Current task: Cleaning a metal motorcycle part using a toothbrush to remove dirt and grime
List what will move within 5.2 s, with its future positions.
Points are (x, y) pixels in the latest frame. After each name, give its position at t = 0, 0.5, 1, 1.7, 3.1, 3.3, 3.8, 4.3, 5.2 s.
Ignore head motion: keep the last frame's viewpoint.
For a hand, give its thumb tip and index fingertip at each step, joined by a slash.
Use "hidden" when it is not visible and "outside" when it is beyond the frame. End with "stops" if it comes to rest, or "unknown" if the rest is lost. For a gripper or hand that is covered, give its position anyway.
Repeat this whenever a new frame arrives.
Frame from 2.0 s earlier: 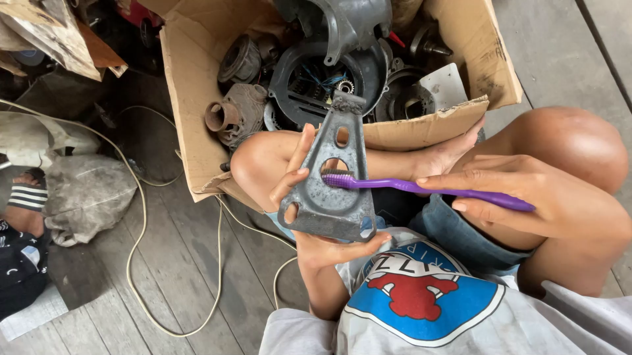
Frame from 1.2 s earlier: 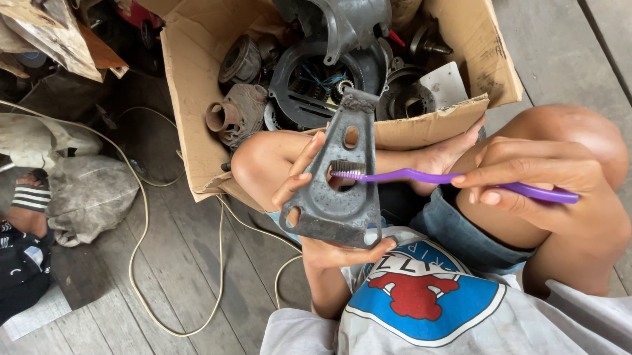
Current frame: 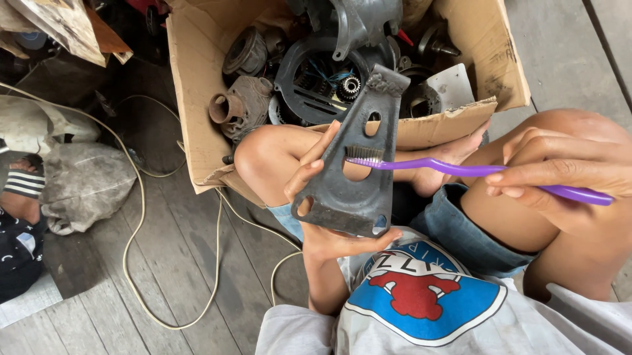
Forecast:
gray triangular metal bracket: (357, 166) (368, 164) (369, 163) (372, 165) (379, 167) (379, 169) (378, 162) (381, 167) (374, 166)
purple toothbrush: (479, 172) (499, 169) (498, 170) (491, 181) (502, 175) (513, 145) (495, 193) (487, 213) (486, 168)
left hand: (399, 231)/(325, 163) (402, 239)/(335, 162) (407, 238)/(341, 165) (409, 239)/(343, 163) (415, 243)/(348, 162) (413, 244)/(349, 161) (417, 238)/(346, 160) (418, 253)/(342, 166) (415, 250)/(328, 170)
right hand: (506, 189)/(487, 178) (538, 182)/(512, 181) (535, 185)/(510, 181) (519, 200)/(495, 192) (539, 185)/(515, 182) (548, 164)/(522, 168) (538, 215)/(482, 203) (513, 234)/(482, 220) (495, 184)/(488, 168)

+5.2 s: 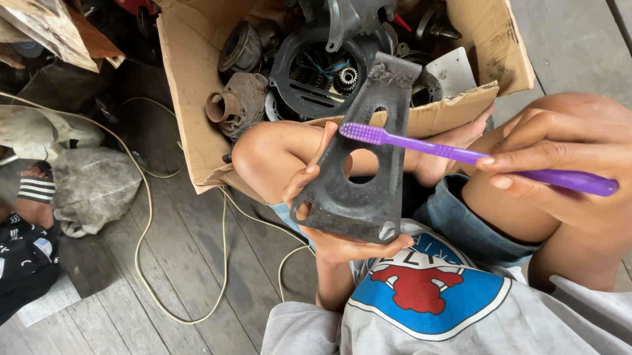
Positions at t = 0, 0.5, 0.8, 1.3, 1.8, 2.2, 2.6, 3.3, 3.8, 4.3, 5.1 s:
purple toothbrush: (479, 160) (484, 156) (491, 153) (471, 171) (464, 188) (483, 156) (482, 152) (463, 182) (480, 149) (452, 202) (461, 176)
left hand: (408, 247)/(313, 170) (409, 249)/(315, 170) (411, 251)/(318, 170) (413, 251)/(310, 187) (417, 248)/(323, 168) (411, 245)/(319, 168) (410, 244)/(322, 168) (419, 248)/(330, 166) (418, 243)/(318, 162) (414, 246)/(321, 168) (413, 238)/(320, 162)
right hand: (489, 176)/(481, 160) (494, 173)/(486, 157) (505, 172)/(500, 150) (488, 199)/(484, 172) (477, 210)/(472, 185) (496, 174)/(490, 154) (496, 172)/(490, 152) (478, 199)/(472, 172) (500, 162)/(496, 151) (481, 223)/(460, 198) (481, 202)/(469, 173)

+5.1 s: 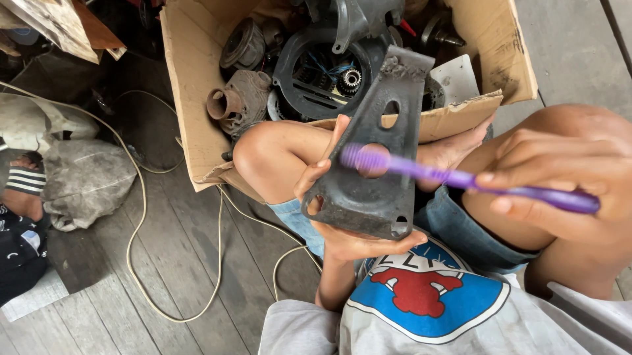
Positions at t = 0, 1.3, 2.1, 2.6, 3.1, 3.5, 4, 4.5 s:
purple toothbrush: (470, 181) (458, 195) (467, 195) (461, 177) (463, 176) (461, 176) (481, 163) (483, 164)
left hand: (422, 242)/(331, 162) (425, 248)/(334, 163) (429, 246)/(337, 163) (422, 249)/(329, 163) (424, 244)/(316, 178) (423, 242)/(318, 177) (424, 245)/(330, 160) (424, 241)/(330, 158)
right hand: (490, 208)/(479, 178) (481, 218)/(465, 188) (494, 217)/(486, 189) (481, 199)/(469, 168) (483, 203)/(468, 166) (483, 203)/(472, 167) (498, 189)/(490, 155) (497, 184)/(488, 154)

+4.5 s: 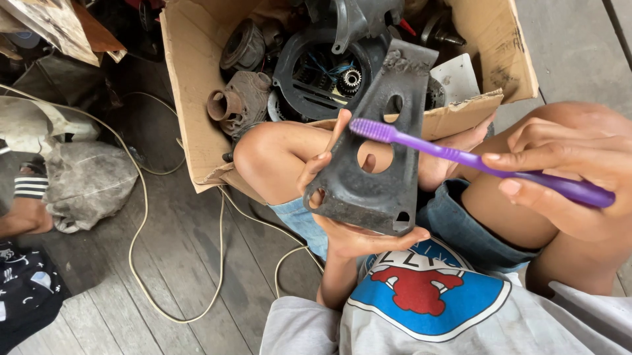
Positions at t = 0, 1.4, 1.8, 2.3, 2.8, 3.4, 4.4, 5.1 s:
gray triangular metal bracket: (375, 152) (385, 150) (379, 147) (382, 150) (383, 148) (388, 156) (392, 156) (393, 151)
purple toothbrush: (482, 163) (466, 197) (480, 163) (480, 166) (472, 171) (477, 175) (499, 175) (476, 188)
left hand: (424, 240)/(329, 158) (434, 237)/(338, 151) (429, 236)/(333, 156) (433, 239)/(341, 157) (434, 235)/(338, 156) (440, 246)/(336, 166) (444, 246)/(345, 162) (444, 240)/(346, 157)
right hand: (496, 183)/(488, 153) (490, 222)/(465, 193) (499, 192)/(484, 151) (499, 192)/(485, 156) (492, 190)/(472, 163) (498, 196)/(481, 163) (523, 193)/(501, 165) (499, 211)/(482, 179)

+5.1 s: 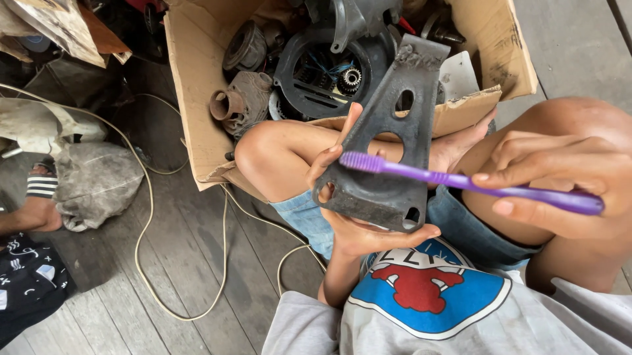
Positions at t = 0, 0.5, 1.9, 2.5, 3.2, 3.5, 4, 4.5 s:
purple toothbrush: (471, 183) (484, 178) (470, 186) (475, 201) (468, 178) (478, 162) (471, 165) (467, 174)
right hand: (494, 206)/(476, 174) (502, 199)/(486, 166) (494, 207)/(475, 179) (498, 221)/(477, 194) (489, 197)/(480, 170) (499, 171)/(485, 153) (488, 176)/(480, 160) (491, 189)/(480, 169)

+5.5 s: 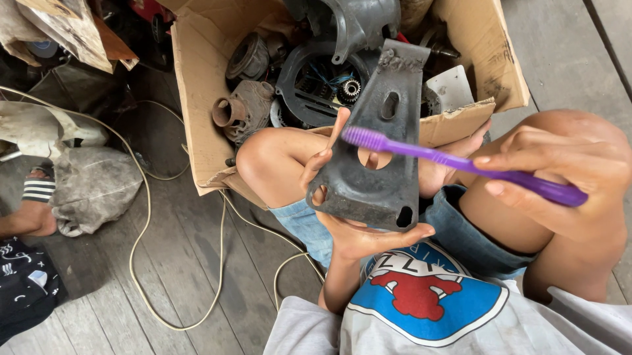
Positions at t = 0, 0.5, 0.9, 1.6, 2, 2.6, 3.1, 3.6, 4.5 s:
gray triangular metal bracket: (375, 149) (387, 154) (385, 154) (386, 153) (385, 154) (384, 154) (381, 153) (388, 157) (416, 130)
purple toothbrush: (464, 165) (485, 154) (479, 156) (475, 163) (473, 163) (471, 163) (468, 161) (484, 167) (524, 143)
left hand: (430, 235)/(331, 157) (440, 245)/(341, 156) (444, 241)/(336, 162) (441, 240)/(343, 159) (435, 242)/(346, 159) (434, 239)/(347, 161) (434, 238)/(342, 159) (437, 250)/(342, 164) (471, 236)/(372, 142)
right hand: (478, 177)/(477, 160) (496, 176)/(499, 154) (490, 177)/(494, 154) (489, 193)/(489, 161) (487, 191)/(488, 157) (484, 190)/(483, 158) (481, 189)/(481, 155) (499, 199)/(497, 163) (572, 161)/(553, 141)

